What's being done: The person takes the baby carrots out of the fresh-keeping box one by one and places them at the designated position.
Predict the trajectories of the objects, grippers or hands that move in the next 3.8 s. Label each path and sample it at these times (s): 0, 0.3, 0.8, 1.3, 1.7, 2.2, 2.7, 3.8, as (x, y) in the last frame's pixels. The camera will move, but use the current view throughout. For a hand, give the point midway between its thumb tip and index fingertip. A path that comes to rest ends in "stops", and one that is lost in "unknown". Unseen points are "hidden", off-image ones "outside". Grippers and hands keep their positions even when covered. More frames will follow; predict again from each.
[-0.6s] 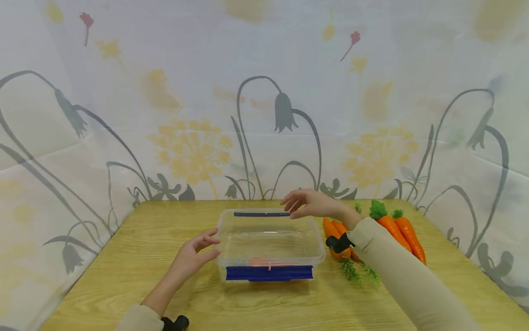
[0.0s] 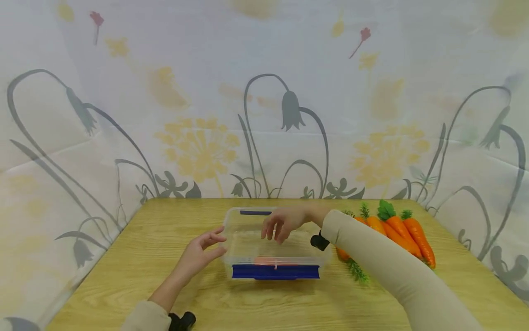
orange toy carrot with green leaves: (275, 262) (274, 261) (276, 244) (276, 236) (286, 225) (306, 213) (335, 213) (401, 221)
right hand: (272, 239) (268, 257) (267, 240) (271, 233) (280, 221) (303, 207) (332, 205) (398, 214)

